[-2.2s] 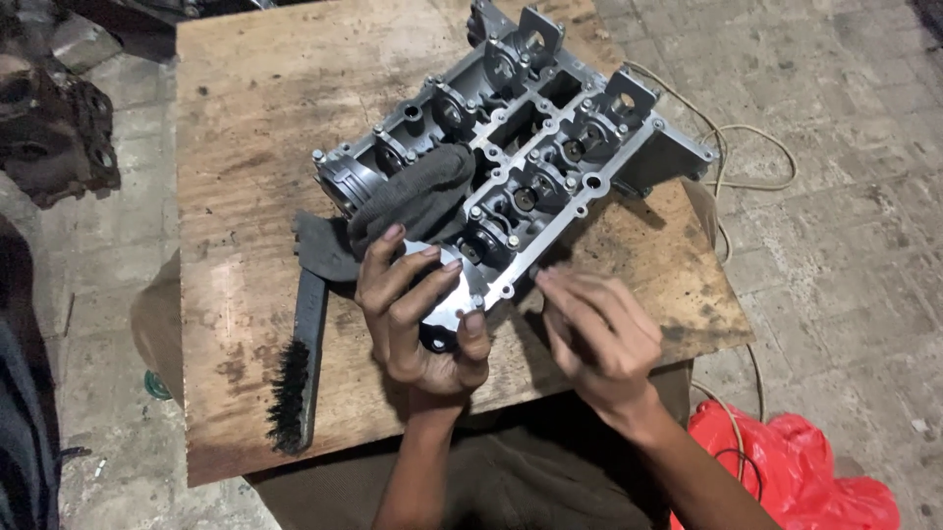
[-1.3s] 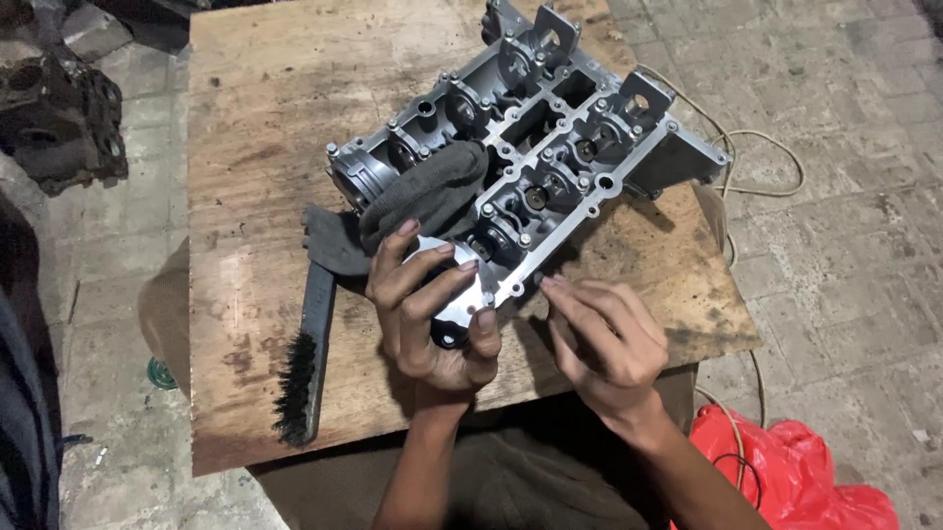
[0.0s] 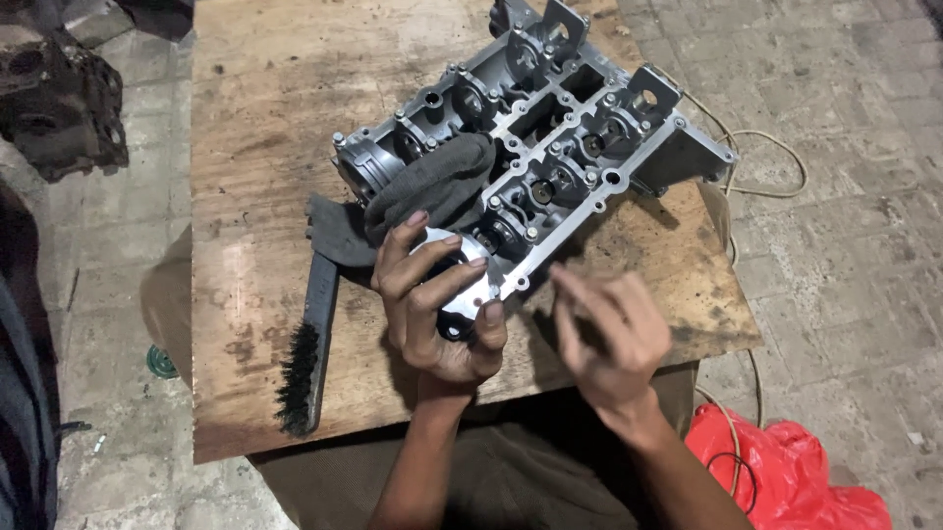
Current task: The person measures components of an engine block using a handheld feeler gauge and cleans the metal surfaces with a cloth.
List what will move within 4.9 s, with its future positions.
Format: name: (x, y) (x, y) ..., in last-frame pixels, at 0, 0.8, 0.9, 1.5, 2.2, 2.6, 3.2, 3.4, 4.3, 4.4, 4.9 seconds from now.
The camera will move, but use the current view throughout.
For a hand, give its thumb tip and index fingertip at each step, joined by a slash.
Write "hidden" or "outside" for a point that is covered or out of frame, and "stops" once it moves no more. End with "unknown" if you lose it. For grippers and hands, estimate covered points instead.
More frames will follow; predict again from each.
right hand: (556, 295)/(556, 283) (580, 273)/(579, 260) (581, 273)/(580, 260) (580, 274)/(581, 258) (574, 276)/(575, 263) (576, 277)/(578, 263) stops

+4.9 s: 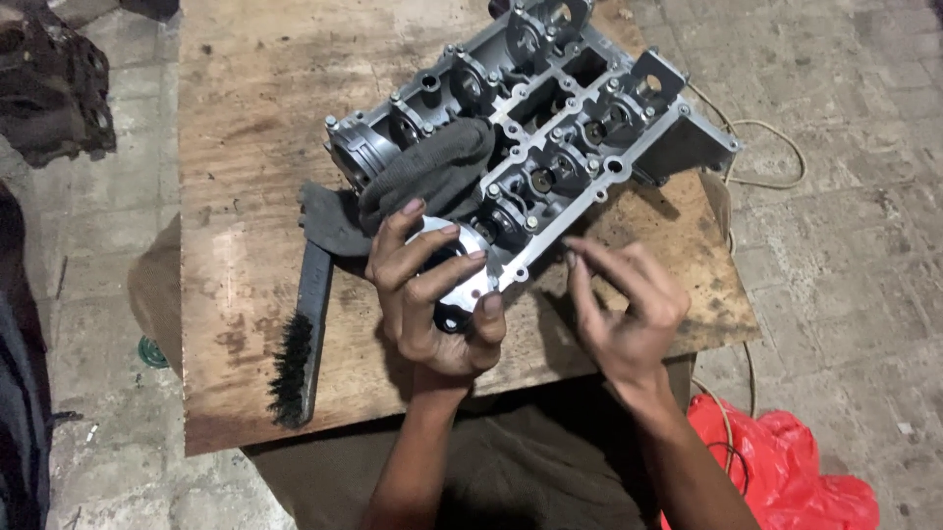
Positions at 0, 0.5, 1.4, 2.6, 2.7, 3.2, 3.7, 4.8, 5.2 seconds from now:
small thin dark metal blade (feeler gauge): (588, 277) (585, 273) (565, 300) (496, 322) stops
left hand: (488, 300)/(474, 261) (486, 301)/(473, 261) (452, 346)/(363, 277) (472, 340)/(440, 317) (471, 339)/(440, 318) (476, 342)/(450, 309) (463, 343)/(449, 307) stops
right hand: (575, 262)/(578, 248) (581, 261)/(581, 250) (568, 313)/(576, 303) (501, 325)/(503, 315) (502, 323)/(502, 314) (500, 324)/(501, 315) (499, 326)/(500, 314) (495, 326)/(498, 316) (491, 335)/(497, 320)

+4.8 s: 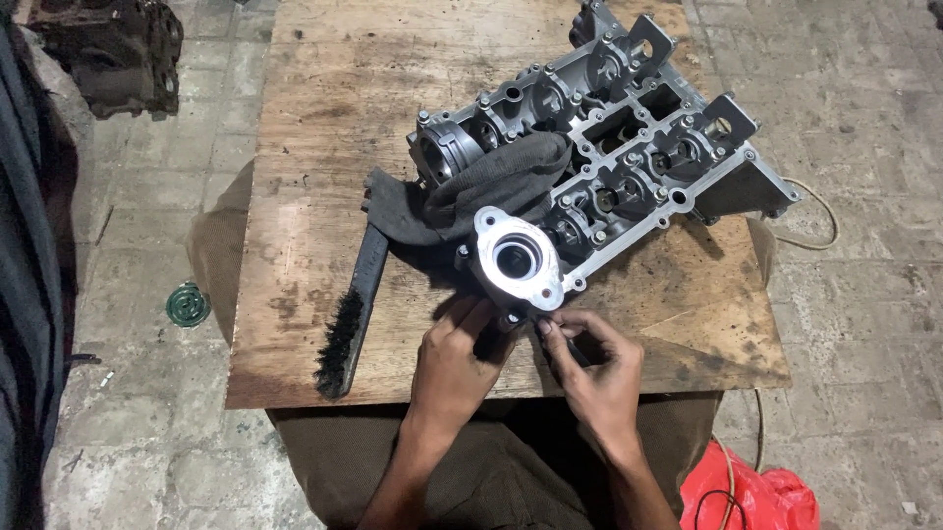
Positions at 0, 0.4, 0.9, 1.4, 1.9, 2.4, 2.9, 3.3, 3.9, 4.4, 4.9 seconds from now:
small thin dark metal blade (feeler gauge): (542, 325) (541, 324) (543, 330) (546, 331) (542, 326) (535, 330) (545, 328) (557, 317) stops
left hand: (512, 335)/(502, 301) (510, 339)/(497, 307) (511, 335)/(501, 300) (510, 337)/(501, 300) (519, 345)/(494, 339) (497, 348)/(498, 314) (517, 346)/(498, 313) (520, 349)/(501, 322) stops
right hand: (544, 327)/(548, 318) (541, 334)/(548, 321) (533, 330)/(539, 321) (538, 328)/(542, 321) (556, 337)/(555, 317) (546, 339)/(553, 325) (555, 334)/(553, 321) (574, 337)/(567, 308) (580, 313)/(564, 317) stops

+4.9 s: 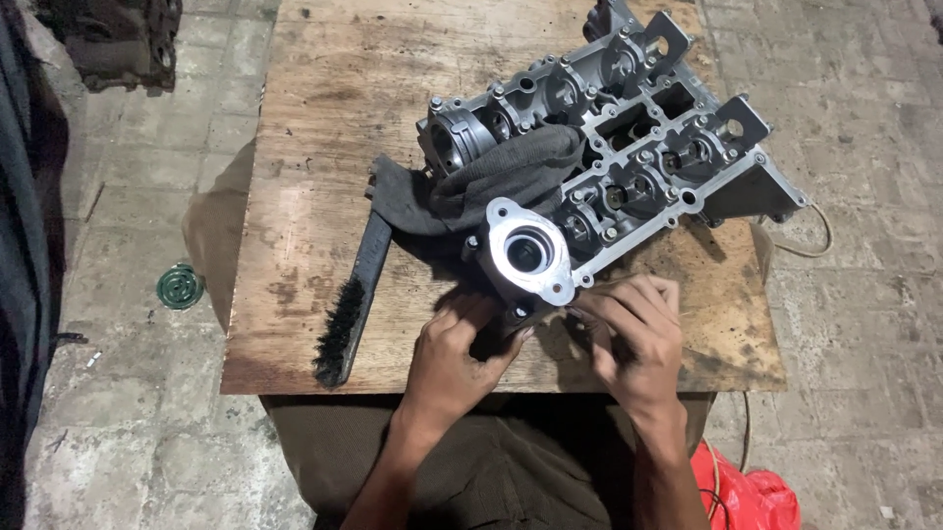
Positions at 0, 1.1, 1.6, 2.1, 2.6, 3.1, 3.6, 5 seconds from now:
small thin dark metal blade (feeler gauge): (569, 309) hidden (573, 319) (572, 313) (599, 338) (599, 337) (576, 337) hidden
right hand: (587, 311)/(575, 314) (582, 315)/(576, 314) (590, 332)/(587, 319) (573, 323)/(568, 324) (572, 319)/(567, 325) (576, 321)/(574, 318) (561, 333)/(562, 325) (577, 325)/(581, 302)

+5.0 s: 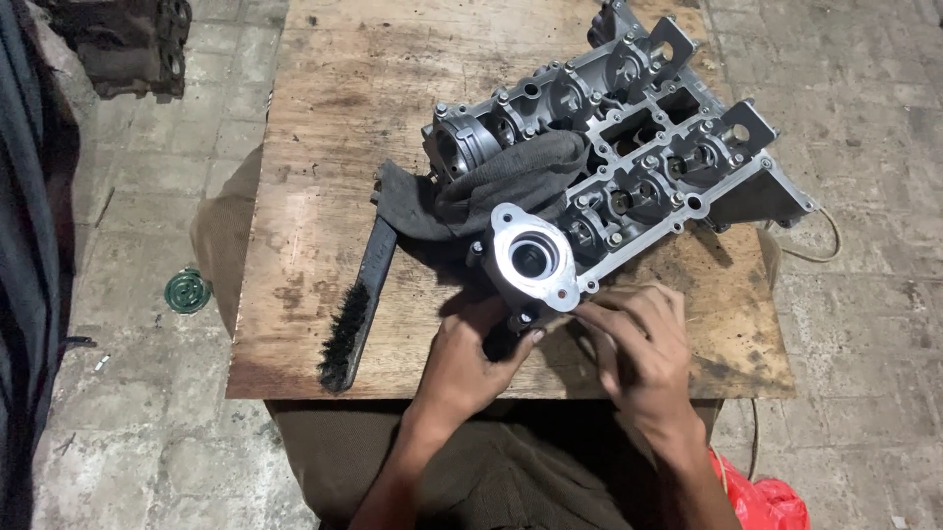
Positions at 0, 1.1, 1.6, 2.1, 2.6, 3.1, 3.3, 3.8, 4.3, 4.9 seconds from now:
left hand: (536, 342)/(513, 333) (530, 338)/(518, 317) (531, 337)/(518, 314) (532, 341)/(525, 317) (531, 340)/(523, 324) (531, 341)/(521, 321) (532, 340)/(523, 319) (513, 352)/(516, 321) (479, 331)/(487, 312) (489, 345)/(499, 319)
right hand: (580, 333)/(585, 309) (574, 321)/(562, 316) (572, 318)/(574, 321) (587, 318)/(579, 316) (589, 322)/(577, 313) (578, 332)/(577, 317) (575, 328)/(573, 315) (545, 349)/(561, 348) (529, 330)/(530, 350) (563, 343)/(578, 334)

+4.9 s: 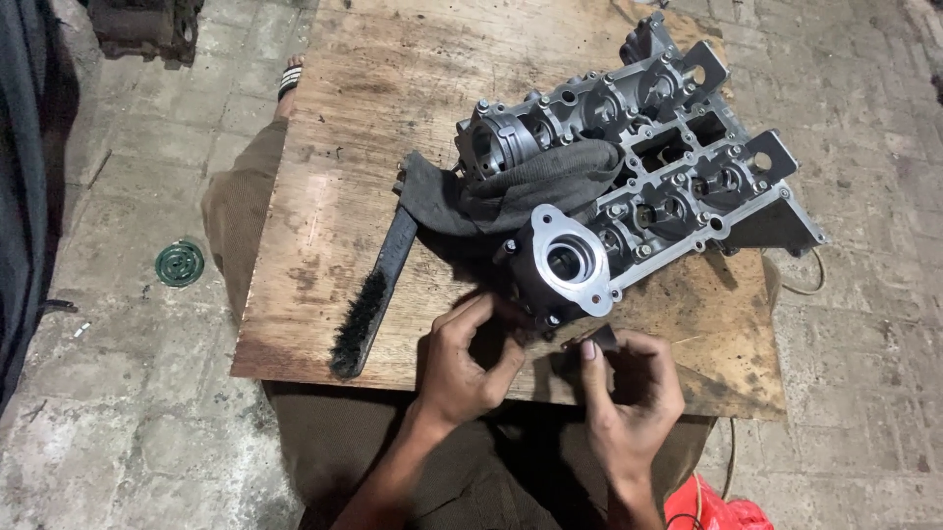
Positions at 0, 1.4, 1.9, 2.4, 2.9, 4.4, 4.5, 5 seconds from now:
small thin dark metal blade (feeler gauge): (598, 340) (594, 359) (612, 377) (584, 334) stops
left hand: (519, 343)/(530, 318) (566, 367)/(553, 352) (562, 370)/(549, 353) (554, 368)/(548, 349) stops
right hand: (588, 348)/(604, 340) (629, 360)/(620, 341) (628, 384)/(649, 340) (593, 359)/(597, 355) (594, 359)/(588, 356) (597, 358)/(603, 348) (595, 363)/(600, 347) (601, 364)/(603, 343)

